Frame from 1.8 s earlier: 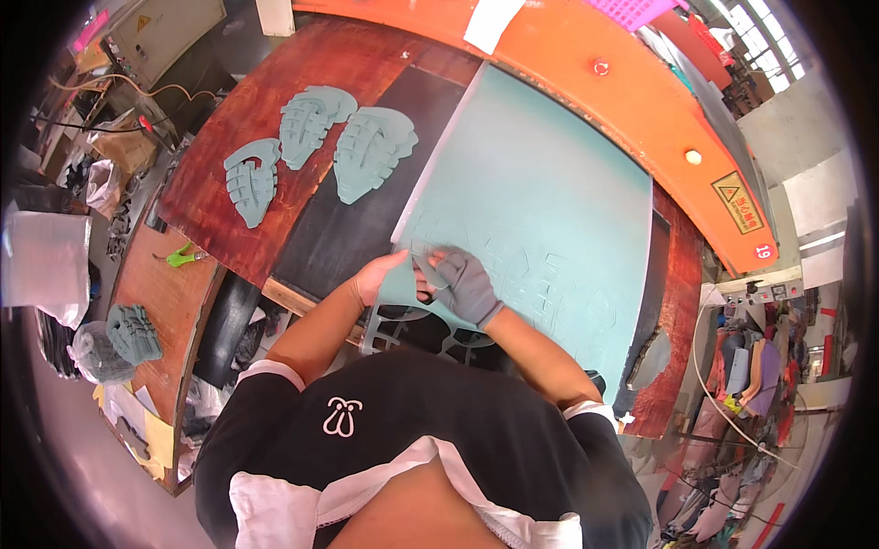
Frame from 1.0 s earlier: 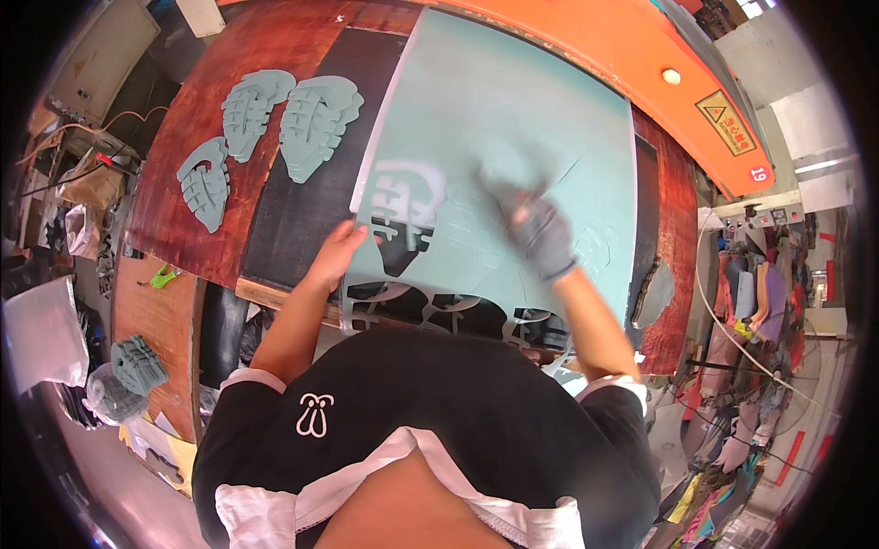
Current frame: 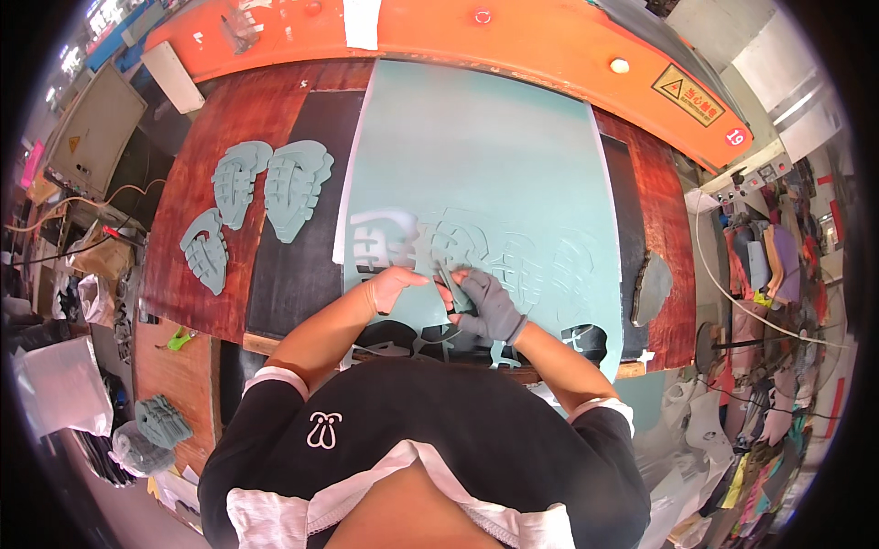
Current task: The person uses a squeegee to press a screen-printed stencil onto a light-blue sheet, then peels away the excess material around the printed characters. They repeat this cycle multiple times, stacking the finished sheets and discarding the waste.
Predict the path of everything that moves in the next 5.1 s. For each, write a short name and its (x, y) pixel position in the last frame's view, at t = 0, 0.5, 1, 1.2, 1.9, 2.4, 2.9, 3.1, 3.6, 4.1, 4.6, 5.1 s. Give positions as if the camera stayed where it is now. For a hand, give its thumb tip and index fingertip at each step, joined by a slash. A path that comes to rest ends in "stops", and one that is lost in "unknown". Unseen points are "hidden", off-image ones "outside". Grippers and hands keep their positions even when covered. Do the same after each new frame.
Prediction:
large light-blue sheet: (481, 206) (475, 203) (464, 205) (478, 212) (488, 220) (492, 218) (493, 213) (495, 215) (507, 217) (517, 221) (555, 228) (540, 215)
bunch of light-blue cut-out pieces: (446, 268) (452, 254) (531, 141) (586, 86) (517, 268) (519, 268) (531, 249) (587, 187) (559, 286) (559, 288) (559, 264) (602, 208)
left hand: (422, 280)/(446, 295) (430, 271)/(436, 279) (425, 278)/(433, 283) (422, 278)/(429, 284) (442, 309)/(428, 282) (496, 286)/(506, 300) (495, 282)/(502, 298) (492, 285)/(495, 302) (470, 284)/(468, 296) (528, 301)/(524, 302) (523, 274)/(527, 278) (509, 299)/(525, 273)
right hand: (454, 319)/(454, 275) (464, 265)/(464, 258) (566, 124)/(562, 129) (619, 107)/(613, 98) (518, 290)/(518, 276) (529, 284)/(521, 277) (566, 251)/(563, 256) (628, 176)/(618, 178) (575, 301)/(579, 288) (565, 300)/(566, 292) (562, 300)/(562, 288) (629, 201)/(619, 205)

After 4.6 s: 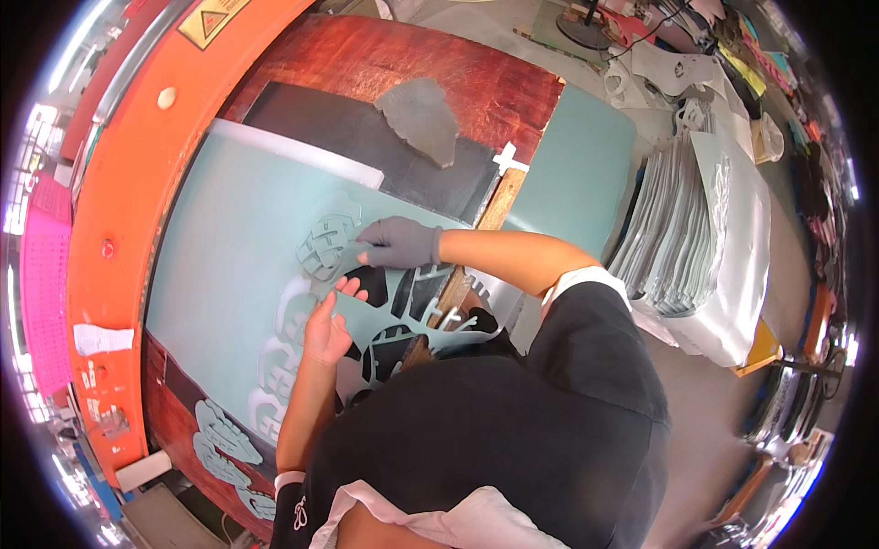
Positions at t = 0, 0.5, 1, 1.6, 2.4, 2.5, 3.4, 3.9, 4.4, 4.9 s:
large light-blue sheet: (275, 268) (257, 283) (266, 280) (285, 314) (211, 479) (216, 509) (216, 509) (216, 509) (248, 395) (311, 313)
bunch of light-blue cut-out pieces: (334, 247) (298, 165) (236, 57) (300, 280) (257, 408) (198, 408) (213, 521) (248, 510) stops
left hand: (328, 293)/(341, 282) (358, 304)/(339, 277) (354, 305)/(338, 276) (302, 325)/(293, 302) (315, 462)/(299, 458) (324, 472)/(309, 469) (326, 470)/(319, 470) (322, 476)/(318, 476) (318, 475)/(307, 472) (284, 460)/(289, 458)
right hand: (363, 270)/(359, 254) (291, 135)/(299, 141) (234, 74)/(254, 63) (305, 267)/(315, 265) (205, 410)/(220, 403) (159, 419)/(172, 407) (216, 529)/(212, 523) (292, 499)/(276, 503) (359, 311)/(350, 286) (431, 266)/(442, 249)

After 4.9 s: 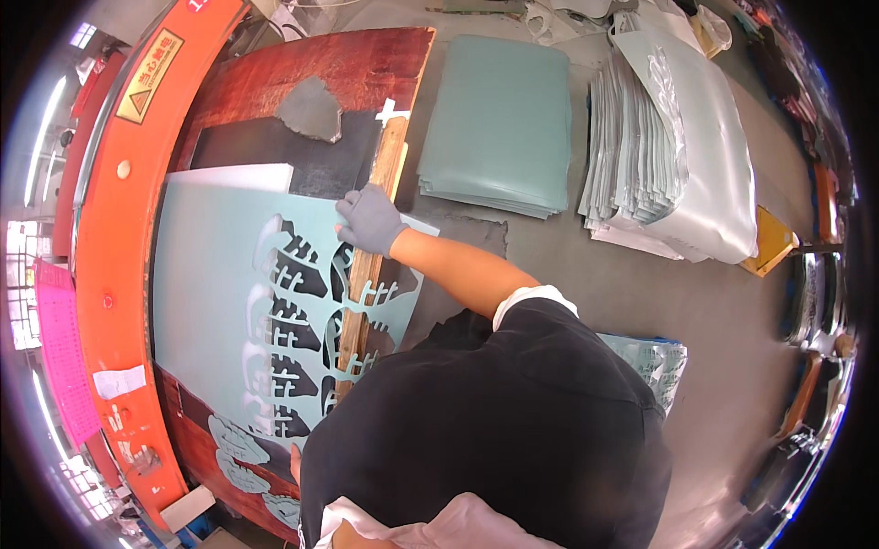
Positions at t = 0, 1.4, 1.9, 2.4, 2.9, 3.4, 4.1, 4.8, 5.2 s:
large light-blue sheet: (254, 295) (214, 323) (219, 317) (225, 331) (228, 349) (235, 346) (230, 323) stops
left hand: (294, 447)/(300, 446) (248, 400)/(248, 404) (232, 385)/(227, 387) (253, 414)/(247, 408) (287, 441)/(289, 441) (340, 439)/(337, 447) (256, 391)/(240, 386) stops
right hand: (340, 229)/(347, 213) (275, 147)/(284, 145) (260, 154)/(273, 145) (295, 154)/(305, 145) (333, 168)/(348, 162) (351, 182)/(362, 162) (294, 220)/(278, 194) (328, 211)/(292, 189) (287, 219)/(267, 195)

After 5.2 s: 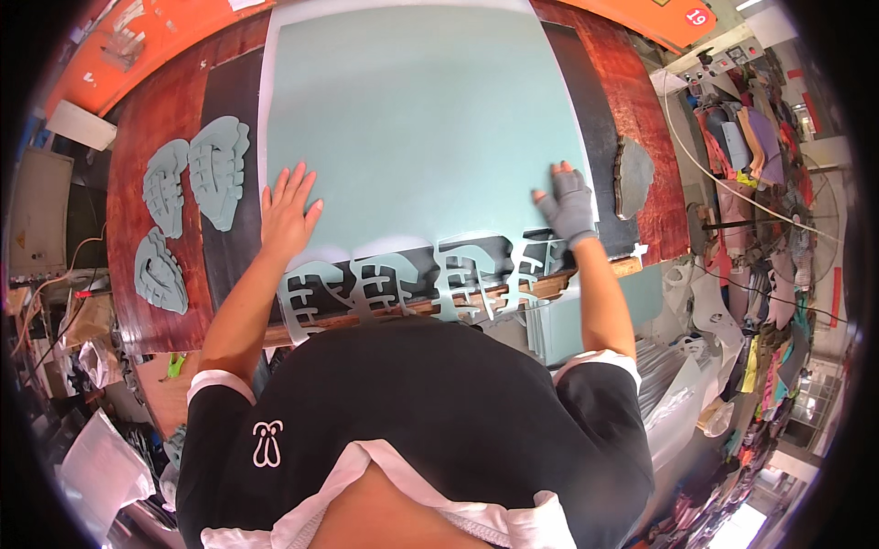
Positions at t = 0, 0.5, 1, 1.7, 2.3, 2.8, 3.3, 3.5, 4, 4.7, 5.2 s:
large light-blue sheet: (423, 165) (417, 152) (419, 154) (427, 145) (416, 130) (407, 135) (426, 134) stops
grey-brown cutting die: (632, 177) (632, 177) (634, 167) (595, 129) (436, 133) (379, 138) (308, 160) stops
red wooden sliding press table with black mat: (391, 165) (391, 165) (391, 165) (391, 165) (391, 165) (391, 165) (391, 165) (391, 165) (391, 165) (391, 165) (305, 165)
left hand: (318, 204)/(310, 175) (327, 213)/(317, 181) (392, 276)/(391, 239) (401, 268)/(400, 233) (390, 264)/(386, 231) (299, 261)/(299, 244) (301, 257)/(298, 243) (300, 254)/(299, 239) (301, 250)/(298, 235) (299, 247)/(295, 231) (294, 304)/(289, 302)
right hand: (545, 194)/(562, 166) (528, 185)/(550, 159) (613, 176)/(635, 176) (594, 140)/(601, 124) (426, 155)/(451, 105) (371, 151)/(399, 110) (307, 172)/(341, 125) (303, 179)/(336, 124) (291, 181)/(326, 128) (316, 177)/(342, 136) (487, 263)/(496, 253)

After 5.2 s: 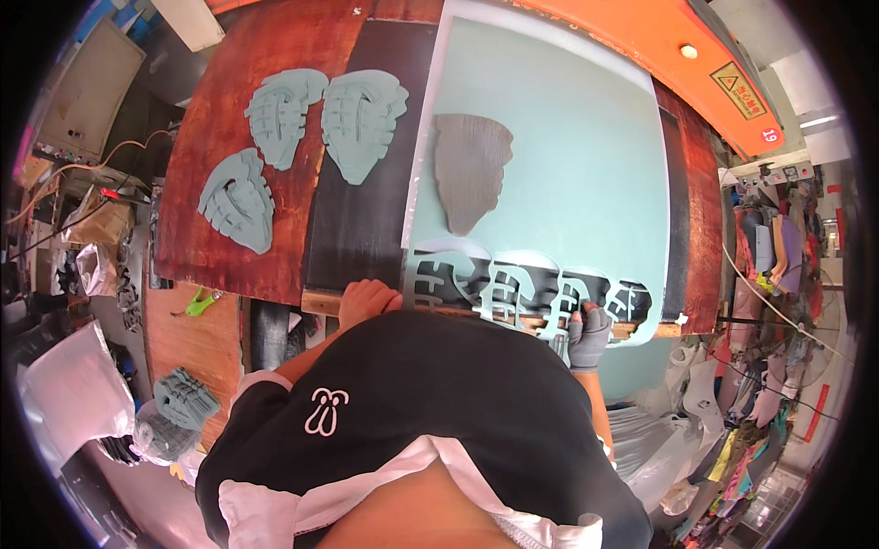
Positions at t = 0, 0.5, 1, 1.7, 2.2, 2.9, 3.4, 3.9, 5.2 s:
grey-brown cutting die: (471, 167) (471, 167) (471, 167) (471, 167) (471, 167) (471, 167) (444, 201) (471, 187) (523, 212)
red wooden sliding press table with black mat: (446, 172) (468, 175) (520, 212) (526, 288) (512, 276) (447, 237) (430, 209) (430, 209) (463, 215)
left hand: (395, 301)/(391, 297) (394, 285)/(380, 296) (382, 259)/(369, 270) (343, 280)/(334, 285) (339, 268)/(335, 264) (377, 321)/(368, 335) (376, 270)/(370, 255) (397, 238)/(395, 214) (381, 318)/(375, 305)
right hand: (576, 313)/(585, 307) (578, 300)/(579, 301) (574, 290)/(578, 285) (646, 323)/(644, 317) (635, 309)/(632, 310) (657, 322)/(648, 326) (434, 217)/(464, 180) (451, 194)/(480, 164) (569, 328)/(584, 317)

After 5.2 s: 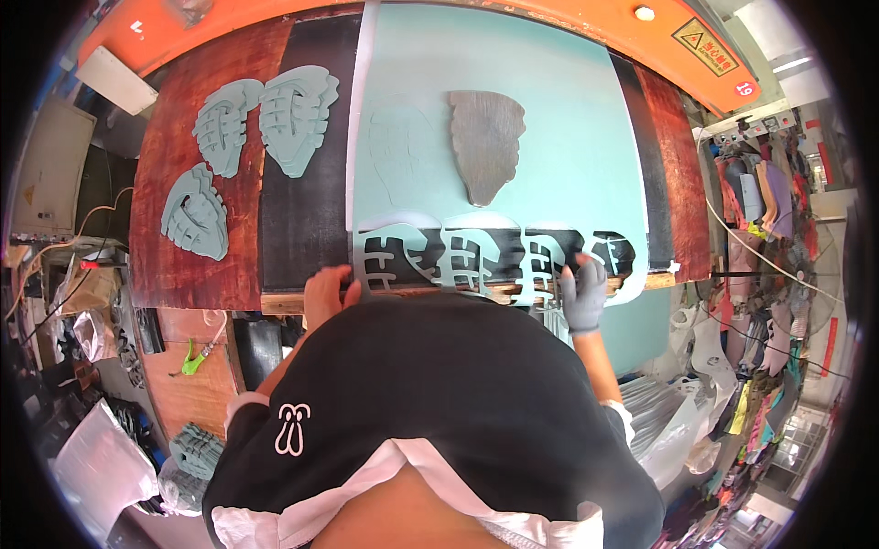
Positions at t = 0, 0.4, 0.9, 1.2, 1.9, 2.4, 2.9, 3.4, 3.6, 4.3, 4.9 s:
grey-brown cutting die: (486, 143) (486, 143) (486, 143) (486, 143) (486, 143) (486, 143) (486, 143) (490, 318) (492, 321) (497, 311) (545, 315)
red wooden sliding press table with black mat: (426, 158) (457, 179) (455, 219) (431, 268) (430, 249) (421, 350) (429, 386) stops
left hand: (357, 278)/(349, 265) (353, 267)/(344, 277) (341, 243)/(331, 253) (355, 277)/(345, 290) (365, 276)/(352, 284) (385, 420)/(375, 429) (397, 466)/(389, 471) (452, 410)/(456, 399) (450, 410)/(453, 398) (458, 411)/(460, 401) (459, 414)/(460, 403)
right hand: (562, 265)/(576, 251) (569, 267)/(574, 263) (685, 208)/(685, 200) (665, 250)/(665, 238) (643, 255)/(640, 253) (637, 361)/(629, 354) (620, 410)/(625, 403) (466, 408)/(500, 376) (461, 411)/(502, 378) (483, 411)/(513, 373) (528, 399)/(557, 371)

